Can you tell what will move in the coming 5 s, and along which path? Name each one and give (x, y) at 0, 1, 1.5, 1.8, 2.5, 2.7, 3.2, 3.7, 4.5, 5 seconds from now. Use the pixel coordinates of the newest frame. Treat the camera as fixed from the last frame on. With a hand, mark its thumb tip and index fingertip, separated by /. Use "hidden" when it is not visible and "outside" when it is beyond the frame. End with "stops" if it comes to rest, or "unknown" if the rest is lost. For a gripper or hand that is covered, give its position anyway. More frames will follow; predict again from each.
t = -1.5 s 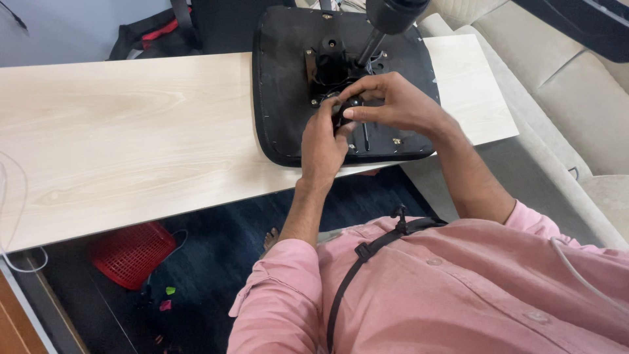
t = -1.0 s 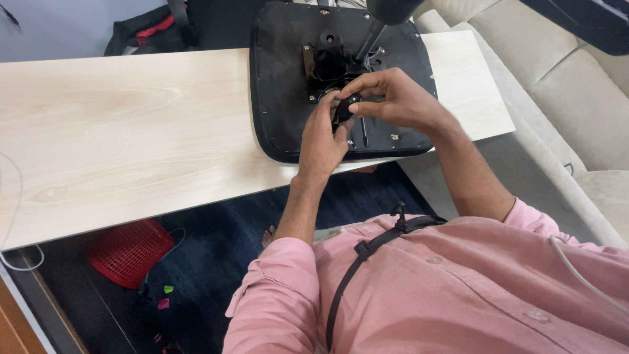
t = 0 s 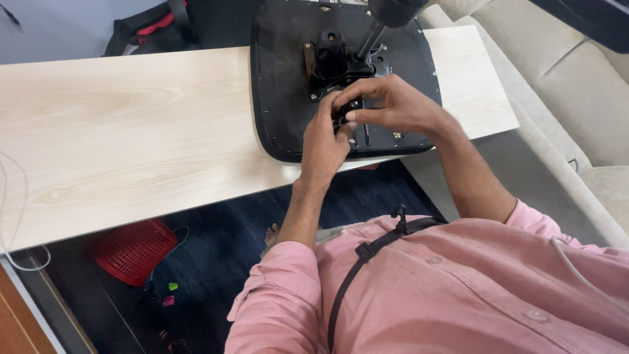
left hand: (355, 125)/(340, 94) (368, 124)/(337, 86) (359, 125)/(345, 91) (357, 123)/(337, 86) (361, 126)/(337, 90) (355, 120)/(339, 88) (366, 128)/(333, 87) (361, 125)/(336, 92) (359, 127)/(338, 91) (357, 120)/(341, 90)
right hand: (347, 121)/(335, 102) (349, 110)/(349, 100) (348, 116)/(339, 101) (349, 117)/(347, 103) (352, 112)/(349, 103) (351, 109)/(340, 100) (353, 112)/(348, 103) (348, 106)/(347, 101) (347, 120)/(343, 98) (352, 121)/(339, 101)

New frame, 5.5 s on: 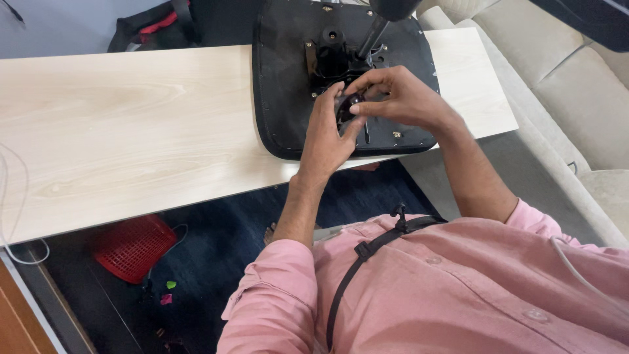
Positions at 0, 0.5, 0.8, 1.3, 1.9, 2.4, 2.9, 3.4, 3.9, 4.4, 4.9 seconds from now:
right hand: (356, 112)/(351, 96) (351, 111)/(346, 98) (355, 116)/(350, 100) (357, 119)/(345, 100) (352, 111)/(353, 101) (350, 113)/(349, 96) (352, 113)/(342, 95) (352, 109)/(341, 94) (350, 110)/(344, 97) (347, 113)/(341, 93) (348, 110)/(337, 94)

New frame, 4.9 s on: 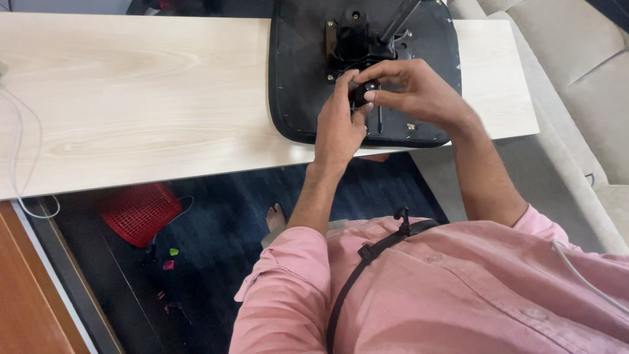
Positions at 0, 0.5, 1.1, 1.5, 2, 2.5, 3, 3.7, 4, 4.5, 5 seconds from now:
right hand: (366, 99)/(355, 82) (364, 103)/(356, 90) (359, 103)/(357, 86) (358, 100)/(356, 83) (367, 95)/(359, 86) (368, 92)/(364, 81) (375, 87)/(368, 76) (367, 98)/(365, 83) (372, 105)/(363, 86) (368, 100)/(368, 81) (364, 94)/(362, 77)

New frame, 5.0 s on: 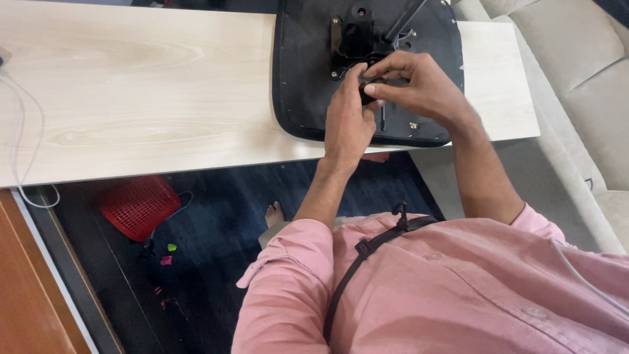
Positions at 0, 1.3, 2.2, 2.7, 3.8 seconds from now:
right hand: (368, 89)/(366, 72) (377, 93)/(373, 78) (375, 86)/(376, 77) (377, 95)/(368, 77) (371, 102)/(363, 79)

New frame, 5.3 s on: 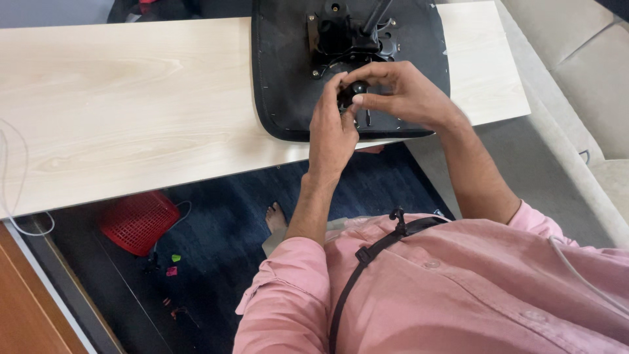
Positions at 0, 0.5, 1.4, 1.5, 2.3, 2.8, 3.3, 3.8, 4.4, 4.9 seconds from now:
black caster wheel: (354, 93) (350, 95) (346, 96) (350, 98) (358, 94) (395, 89) (402, 88) (398, 91) (410, 92) (409, 85)
left hand: (356, 108)/(343, 73) (355, 109)/(332, 73) (363, 109)/(338, 74) (359, 111)/(342, 77) (364, 109)/(349, 83) (400, 104)/(388, 75) (395, 104)/(389, 76) (402, 104)/(389, 70) (420, 106)/(407, 72) (419, 100)/(402, 79)
right hand: (353, 104)/(343, 82) (350, 98)/(340, 83) (351, 96)/(349, 84) (347, 104)/(340, 86) (359, 100)/(354, 79) (393, 92)/(389, 73) (406, 92)/(399, 75) (405, 96)/(398, 74) (410, 92)/(414, 81) (415, 82)/(423, 72)

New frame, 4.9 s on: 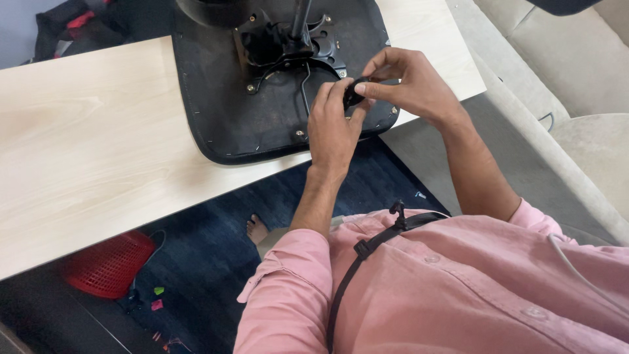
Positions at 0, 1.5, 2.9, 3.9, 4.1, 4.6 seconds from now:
left hand: (368, 105)/(349, 86) (366, 107)/(343, 61) (367, 108)/(340, 66) (364, 108)/(344, 63) stops
right hand: (360, 89)/(367, 77) (364, 97)/(352, 82) (358, 95)/(359, 84) (361, 100)/(358, 82) (358, 103)/(352, 78) (361, 96)/(352, 77)

